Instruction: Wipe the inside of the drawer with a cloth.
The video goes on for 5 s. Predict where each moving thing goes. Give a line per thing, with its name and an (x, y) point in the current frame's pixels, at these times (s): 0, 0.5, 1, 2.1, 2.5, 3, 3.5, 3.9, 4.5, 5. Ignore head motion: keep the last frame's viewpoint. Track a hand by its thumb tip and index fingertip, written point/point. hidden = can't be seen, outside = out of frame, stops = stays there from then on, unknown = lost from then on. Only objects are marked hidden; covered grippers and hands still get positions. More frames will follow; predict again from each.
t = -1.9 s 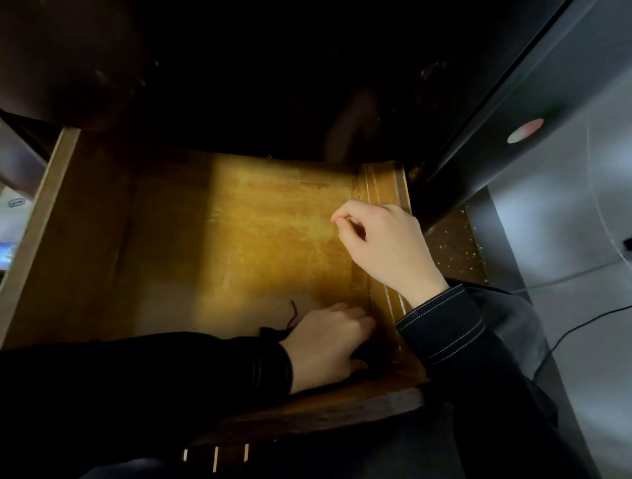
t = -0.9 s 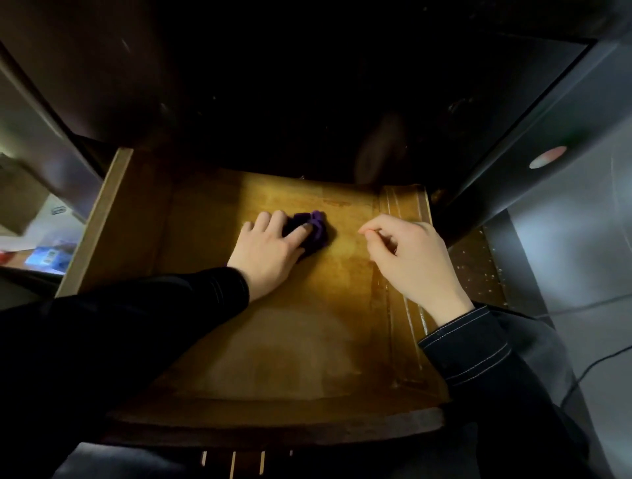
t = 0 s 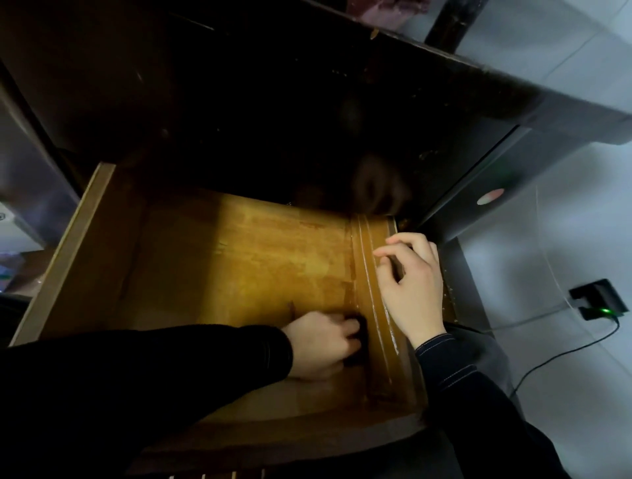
purple cloth: (355, 340) (350, 275) (348, 228) (340, 250) (346, 244) (339, 254) (350, 244) (356, 246) (353, 265) (349, 272)
left hand: (342, 359)/(351, 341) (345, 293)/(350, 273) (340, 231)/(336, 226) (342, 234)/(346, 225) (338, 232)/(349, 224) (339, 234)/(348, 227) (344, 225)/(350, 217) (352, 231)/(364, 222) (351, 253)/(360, 240) (353, 257)/(359, 248)
right hand: (384, 259)/(374, 258) (386, 259)/(376, 257) (386, 259)/(377, 259) (384, 262)/(376, 261) (385, 260)/(376, 260) (385, 261)/(377, 260) (384, 261)/(377, 261) (386, 260)/(379, 259) (394, 257)/(394, 243) (394, 256)/(398, 235)

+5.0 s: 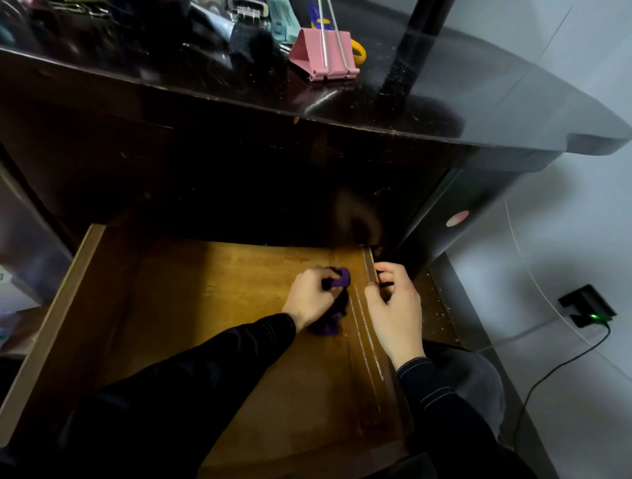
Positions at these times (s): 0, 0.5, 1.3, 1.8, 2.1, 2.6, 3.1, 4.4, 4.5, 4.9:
purple cloth: (334, 301) (344, 294) (352, 290) (333, 272) (337, 305) (335, 289) (337, 326) (345, 332) (341, 340) (344, 345)
left hand: (336, 286)/(341, 277) (344, 280)/(349, 270) (345, 302)/(357, 281) (325, 271)/(333, 265) (323, 315)/(339, 305) (337, 296)/(338, 287) (351, 300)/(354, 297) (352, 320)/(356, 312) (347, 325)/(352, 319) (345, 337)/(352, 329)
right hand: (370, 283)/(372, 262) (369, 282)/(371, 263) (382, 283)/(373, 264) (383, 282)/(374, 263) (380, 281)/(374, 264) (379, 282)/(374, 263) (378, 284)/(375, 264) (391, 283)/(376, 272) stops

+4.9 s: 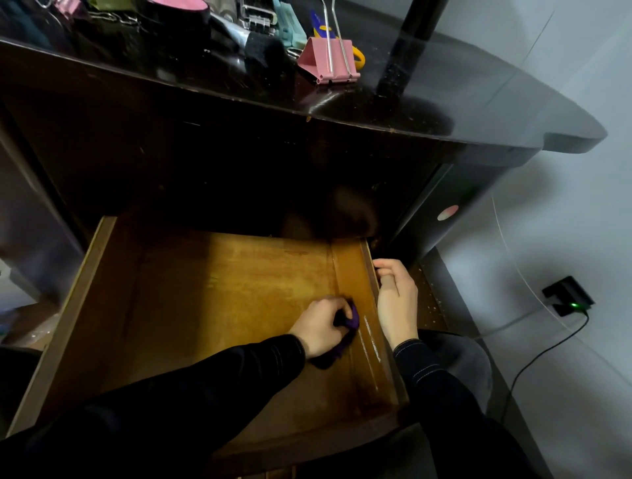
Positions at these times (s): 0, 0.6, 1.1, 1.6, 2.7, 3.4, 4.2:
purple cloth: (343, 332) (352, 333) (344, 349) (359, 341) (366, 348) (340, 319) (345, 353)
left hand: (344, 325)/(351, 316) (352, 330)/(360, 320) (343, 345)/(354, 340) (359, 338)/(368, 333) (364, 351)/(373, 347) (339, 318)/(340, 313) (342, 373)/(346, 357)

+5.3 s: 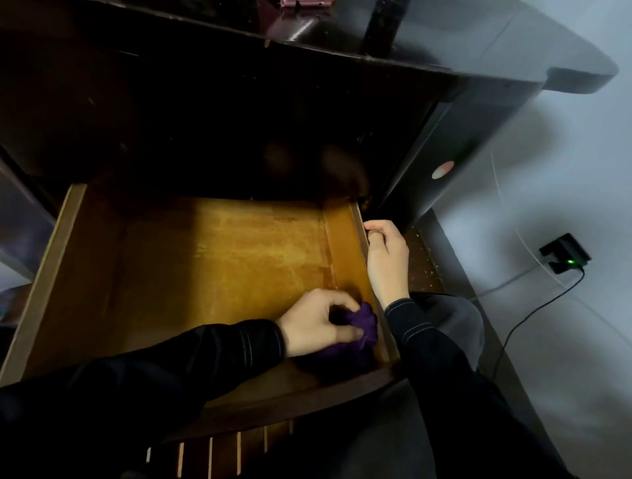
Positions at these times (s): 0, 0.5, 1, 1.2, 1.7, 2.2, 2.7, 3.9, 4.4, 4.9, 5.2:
purple cloth: (349, 339) (364, 338) (359, 345) (367, 339) (350, 330) (365, 343) (374, 341) (343, 322) (354, 351) (349, 350) (323, 337)
left hand: (361, 333)/(361, 315) (368, 346)/(365, 333) (363, 353)/(364, 344) (374, 345)/(367, 337) (371, 311)/(360, 309) (380, 358)/(365, 355) (389, 356)/(370, 348) (333, 334)/(338, 326) (368, 361)/(367, 357) (354, 356)/(352, 350) (344, 314)/(343, 308)

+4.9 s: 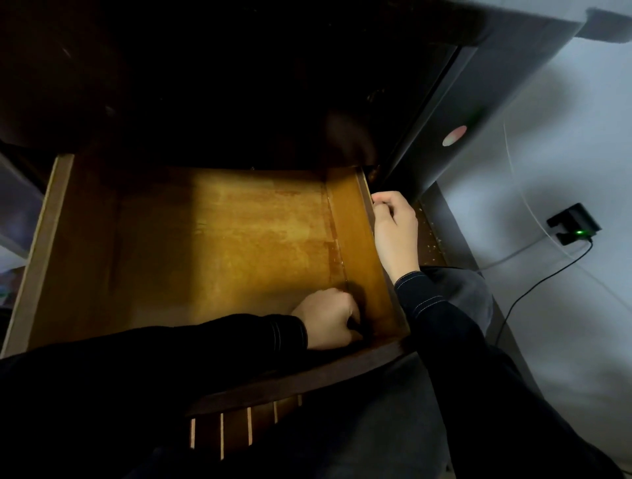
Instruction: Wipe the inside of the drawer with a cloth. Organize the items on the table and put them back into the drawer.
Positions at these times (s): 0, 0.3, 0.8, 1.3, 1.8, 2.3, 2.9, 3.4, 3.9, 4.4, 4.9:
purple cloth: (357, 324) (329, 312) (353, 329) (321, 291) (327, 242) outside outside outside stops
left hand: (362, 330)/(359, 324) (350, 288)/(349, 282) (350, 340)/(346, 329) (338, 260)/(339, 266) (324, 193)/(331, 178) outside outside outside outside unknown
right hand: (381, 204)/(370, 198) (381, 205)/(370, 198) (380, 204)/(370, 197) (366, 209)/(367, 198) (325, 234)/(333, 161) outside outside outside outside outside outside

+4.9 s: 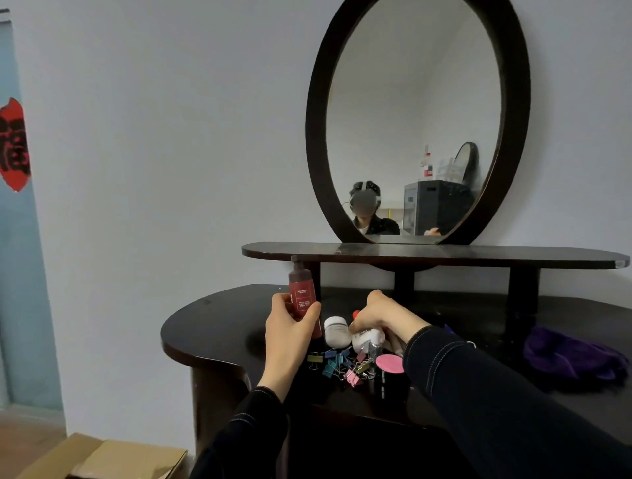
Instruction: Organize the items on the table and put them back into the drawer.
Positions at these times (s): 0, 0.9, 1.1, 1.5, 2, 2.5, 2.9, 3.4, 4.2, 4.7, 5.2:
dark red bottle: (303, 294) outside outside outside outside outside outside outside hidden hidden hidden
white bottle with red cap: (367, 336) outside outside outside outside outside outside outside hidden hidden hidden
small white jar: (337, 332) (337, 332) (337, 332) (337, 332) (337, 332) (337, 332) (337, 332) (337, 332) (337, 332) (331, 326) (366, 304)
left hand: (317, 303)/(303, 301) outside outside outside outside outside outside outside (333, 325)/(330, 324) (335, 328)/(325, 330) (373, 319)/(358, 302)
right hand: (349, 331)/(375, 305) outside outside outside outside outside outside outside (394, 391)/(378, 369) (404, 375)/(395, 366) (432, 361)/(421, 353)

